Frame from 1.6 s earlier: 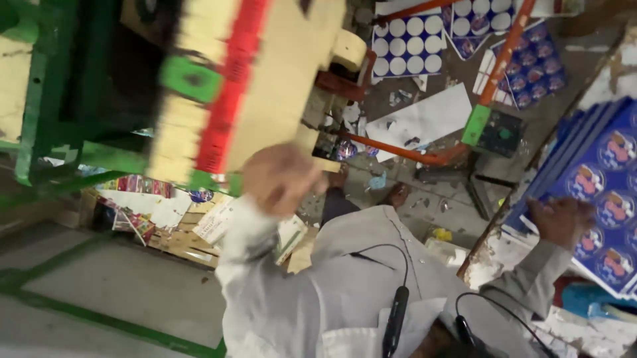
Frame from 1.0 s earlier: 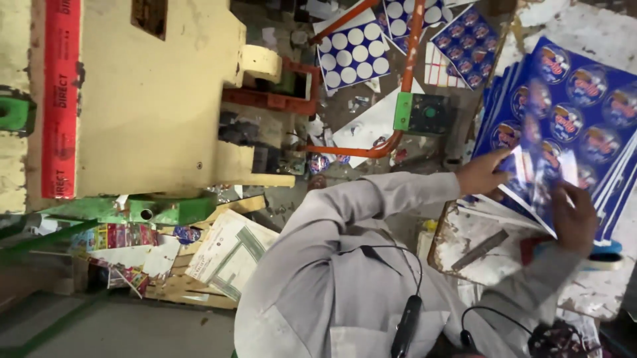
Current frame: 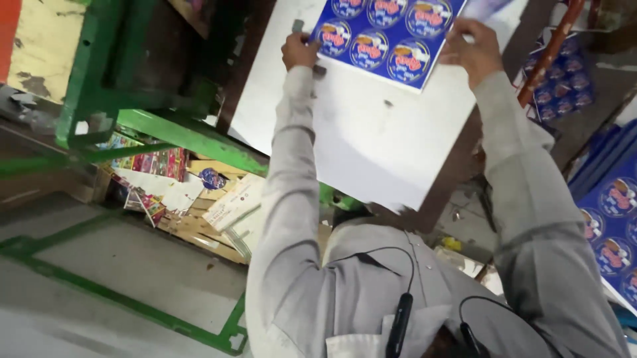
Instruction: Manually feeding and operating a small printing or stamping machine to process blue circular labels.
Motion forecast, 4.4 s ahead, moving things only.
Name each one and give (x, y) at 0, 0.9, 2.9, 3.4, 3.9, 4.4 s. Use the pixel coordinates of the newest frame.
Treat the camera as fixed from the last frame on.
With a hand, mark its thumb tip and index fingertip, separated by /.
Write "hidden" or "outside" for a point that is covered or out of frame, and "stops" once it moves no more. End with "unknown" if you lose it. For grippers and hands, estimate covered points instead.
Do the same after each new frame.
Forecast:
blue printed label sheet: (612, 224) (612, 224) hidden hidden hidden (359, 38)
blue printed label sheet: hidden hidden (621, 247) outside outside (465, 104)
left hand: (318, 41)/(308, 36) (425, 160)/(436, 155) unknown
right hand: (451, 33)/(451, 22) (561, 231)/(574, 240) (571, 241)/(595, 246) (610, 254)/(613, 257) (582, 251)/(604, 250) (545, 150)/(536, 120)

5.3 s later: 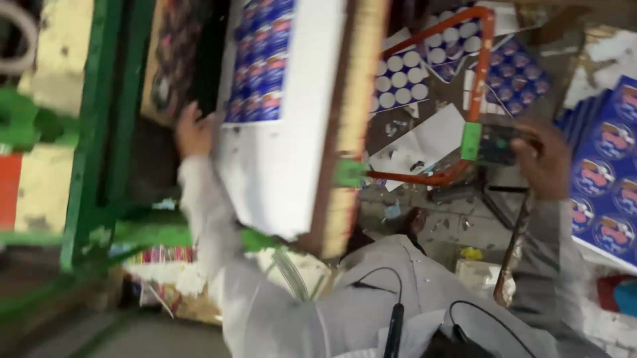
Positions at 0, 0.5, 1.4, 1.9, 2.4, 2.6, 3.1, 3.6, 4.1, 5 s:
blue printed label sheet: (609, 174) outside (457, 113) (311, 67) (291, 95) stops
blue printed label sheet: hidden hidden (611, 173) (611, 173) (611, 173) (611, 173) outside outside (441, 131) (448, 137)
left hand: (213, 119)/(197, 105) (435, 155)/(437, 148) (373, 169)/(378, 148) (257, 107)/(248, 107) (215, 125)/(205, 112) (329, 243)/(333, 233) (562, 212)/(564, 212) (575, 211)/(568, 213) (362, 161)/(362, 159) (232, 195)/(230, 184)
right hand: (512, 145)/(522, 134) (550, 195)/(561, 192) (509, 179)/(500, 154) (351, 82)/(353, 67) (501, 153)/(505, 141) (575, 199)/(595, 202) (563, 201)/(574, 198) (587, 202)/(589, 193) (505, 162)/(500, 146) (534, 156)/(543, 127)

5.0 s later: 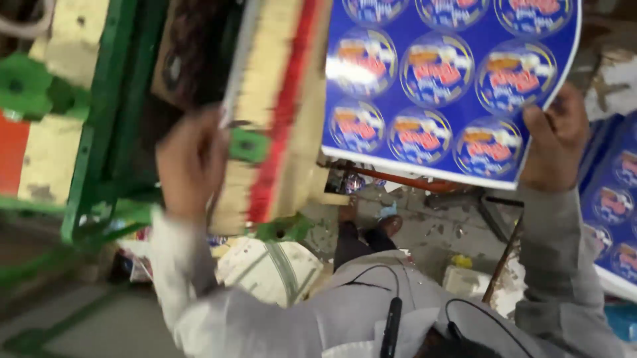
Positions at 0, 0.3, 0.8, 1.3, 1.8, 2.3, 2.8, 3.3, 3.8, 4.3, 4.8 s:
blue printed label sheet: (443, 80) (610, 133) outside (596, 103) (372, 53) (308, 47) (308, 47) (308, 47) (308, 47) hidden hidden
blue printed label sheet: (612, 209) (612, 209) (612, 209) (612, 209) (612, 209) (612, 209) outside outside (465, 121) (354, 97) hidden
left hand: (223, 131)/(223, 119) (417, 157)/(418, 136) (533, 164)/(538, 148) (424, 133)/(413, 102) (308, 92)/(296, 90) (283, 126)/(277, 113) (515, 168)/(524, 169) (597, 184)/(608, 166) (360, 123)/(361, 117) (293, 110)/(284, 111) (344, 207)/(345, 197)
right hand: (527, 114)/(539, 86) (603, 212)/(621, 200) (581, 236)/(614, 232) (567, 148)/(560, 125) (425, 69)/(424, 57) (590, 196)/(619, 201) (585, 199)/(594, 208) outside (522, 120)/(508, 108) (460, 94)/(463, 76) (590, 234)/(625, 234)

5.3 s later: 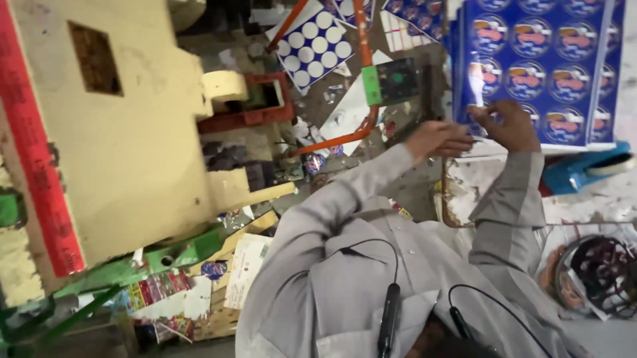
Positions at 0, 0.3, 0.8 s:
blue printed label sheet: (532, 70) (513, 68) (299, 93)
left hand: (457, 127)/(465, 130) (467, 122)/(470, 96) (219, 155)/(226, 147)
right hand: (481, 116)/(493, 117) (539, 137)/(543, 129) (363, 104)/(352, 83)

